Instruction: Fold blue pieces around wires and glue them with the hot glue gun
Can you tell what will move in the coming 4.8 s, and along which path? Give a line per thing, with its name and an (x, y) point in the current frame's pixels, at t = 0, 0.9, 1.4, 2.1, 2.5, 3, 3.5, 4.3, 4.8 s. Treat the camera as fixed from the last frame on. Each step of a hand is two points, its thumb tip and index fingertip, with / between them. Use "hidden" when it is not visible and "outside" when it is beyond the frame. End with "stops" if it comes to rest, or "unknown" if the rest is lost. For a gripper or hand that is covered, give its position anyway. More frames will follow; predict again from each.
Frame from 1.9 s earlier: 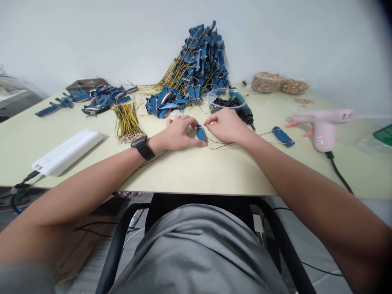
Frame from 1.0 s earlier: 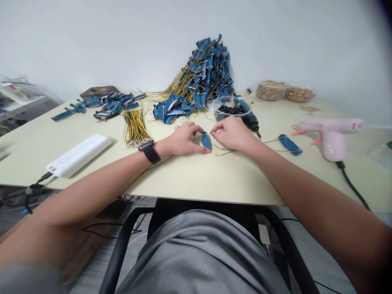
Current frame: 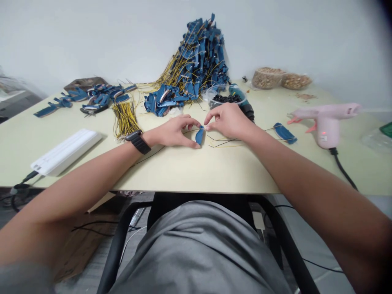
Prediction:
blue piece: (200, 136) (200, 138) (198, 135) (203, 129) (215, 123) (219, 121) (204, 126) (201, 130) (200, 131)
yellow and black wire pair: (153, 155) (151, 156) (152, 154) (168, 138) (185, 129) (185, 121) (177, 124) (190, 126) (189, 126)
left hand: (202, 151)/(200, 132) (201, 151)/(200, 132) (198, 149)/(199, 128) (180, 140)/(184, 129) (185, 139)/(185, 132) (180, 127)/(180, 121) (191, 137)/(190, 115) (203, 148)/(206, 118) (200, 147)/(203, 124)
right hand: (205, 129)/(202, 127) (208, 128)/(203, 122) (200, 148)/(190, 119) (203, 143)/(193, 114) (215, 137)/(206, 107) (217, 134)/(209, 107) (200, 141)/(194, 112) (212, 121)/(209, 123) (209, 126)/(210, 126)

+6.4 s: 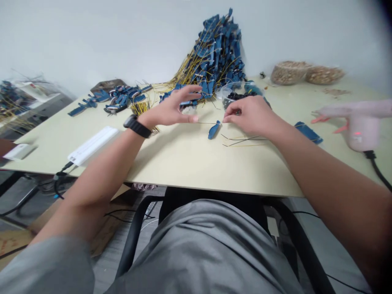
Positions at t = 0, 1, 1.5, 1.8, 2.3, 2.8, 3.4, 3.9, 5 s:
yellow and black wire pair: (196, 123) (185, 123) (185, 123) (185, 123) (185, 123) (185, 123) (185, 123) (185, 123) hidden
yellow and black wire pair: hidden (144, 116) (156, 117) (163, 117) (178, 117) (173, 125) (173, 129) (182, 138) (180, 139)
left hand: (199, 127)/(205, 94) (143, 117)/(144, 118) unknown
right hand: (225, 119)/(225, 122) (218, 115)/(220, 116) (216, 111)/(219, 114) (223, 109)/(223, 113) (201, 119)/(212, 126) (207, 131)/(212, 131) (213, 129)/(213, 134) (220, 130)/(218, 131) (220, 133)/(216, 135)

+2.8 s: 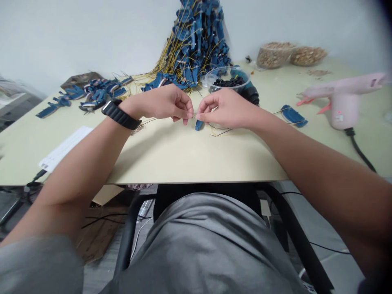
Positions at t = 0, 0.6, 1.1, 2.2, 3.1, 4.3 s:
yellow and black wire pair: (156, 118) (156, 123) (168, 132) stops
left hand: (189, 124)/(187, 121) (193, 125)/(189, 121) (199, 144)/(211, 111) (207, 136)/(197, 123) (202, 127)/(198, 124) (201, 128)/(199, 124)
right hand: (193, 122)/(198, 122) (199, 120)/(199, 125) (207, 121)/(205, 122) (208, 123)/(204, 126) (204, 125)/(203, 129) (204, 127)/(204, 133)

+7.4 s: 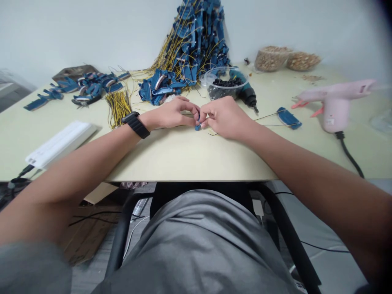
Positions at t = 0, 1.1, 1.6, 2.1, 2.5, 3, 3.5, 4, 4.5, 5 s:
blue piece: (198, 123) (201, 120) (202, 117) (229, 103) (194, 105) (192, 111) (187, 106) (183, 111) (179, 110) (179, 108)
yellow and black wire pair: hidden hidden (168, 119) (183, 127) (193, 160) (192, 162) (191, 161) (192, 161) (191, 160) (190, 156)
yellow and black wire pair: (167, 129) (170, 129) (166, 143) (207, 160) (207, 165) (206, 166) (206, 163) (206, 163) (204, 160) (205, 160)
pink hot glue gun: (336, 100) (336, 100) (336, 100) (336, 100) (336, 100) (336, 100) (336, 100) (339, 84) (222, 53) (227, 79)
left hand: (199, 127)/(199, 125) (202, 116)/(197, 118) unknown
right hand: (201, 124)/(200, 127) (205, 110)/(207, 113) (199, 119)/(204, 119) (232, 101)/(235, 104) (199, 100)/(201, 108) (199, 99)/(201, 101) (343, 123)/(383, 125) (316, 116)/(328, 109) (212, 94)/(215, 83) (208, 114)/(215, 106)

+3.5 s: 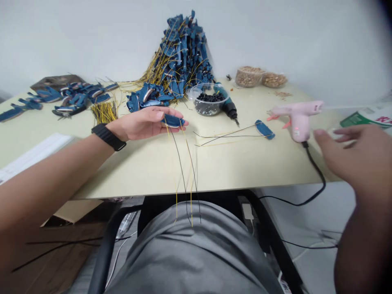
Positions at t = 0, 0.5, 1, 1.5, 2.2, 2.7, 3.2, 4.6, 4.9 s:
pink hot glue gun: (300, 116) (296, 105) (199, 80) (205, 101) (203, 107) stops
left hand: (167, 113)/(181, 119) (161, 113)/(176, 122) (154, 110)/(170, 119) (155, 111)/(169, 120) (155, 114)/(169, 121) (154, 116)/(169, 122) (157, 115)/(170, 122) stops
right hand: (307, 134)/(334, 137) (286, 129)/(294, 123) (196, 110)/(199, 102) (194, 128)/(200, 120) (197, 126)/(201, 125) (194, 129)/(203, 125) (197, 128)/(205, 127) (203, 128)/(206, 128) (202, 127)/(207, 128)

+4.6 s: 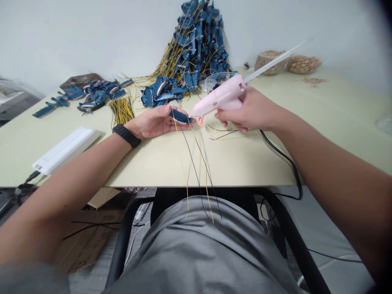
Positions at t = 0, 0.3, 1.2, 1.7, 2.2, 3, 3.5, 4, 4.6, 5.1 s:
left hand: (170, 103)/(184, 115) (169, 104)/(184, 116) (171, 105)/(184, 116) (171, 107)/(184, 116) (175, 111)/(185, 117) (178, 114)/(186, 119) (179, 114)/(187, 119) stops
right hand: (217, 120)/(222, 120) (217, 119)/(223, 119) (218, 121)/(222, 118) (216, 121)/(223, 119) (213, 122)/(219, 120) (216, 121)/(219, 122) (210, 126)/(219, 120) (212, 125)/(220, 120) (212, 123)/(220, 122) unknown

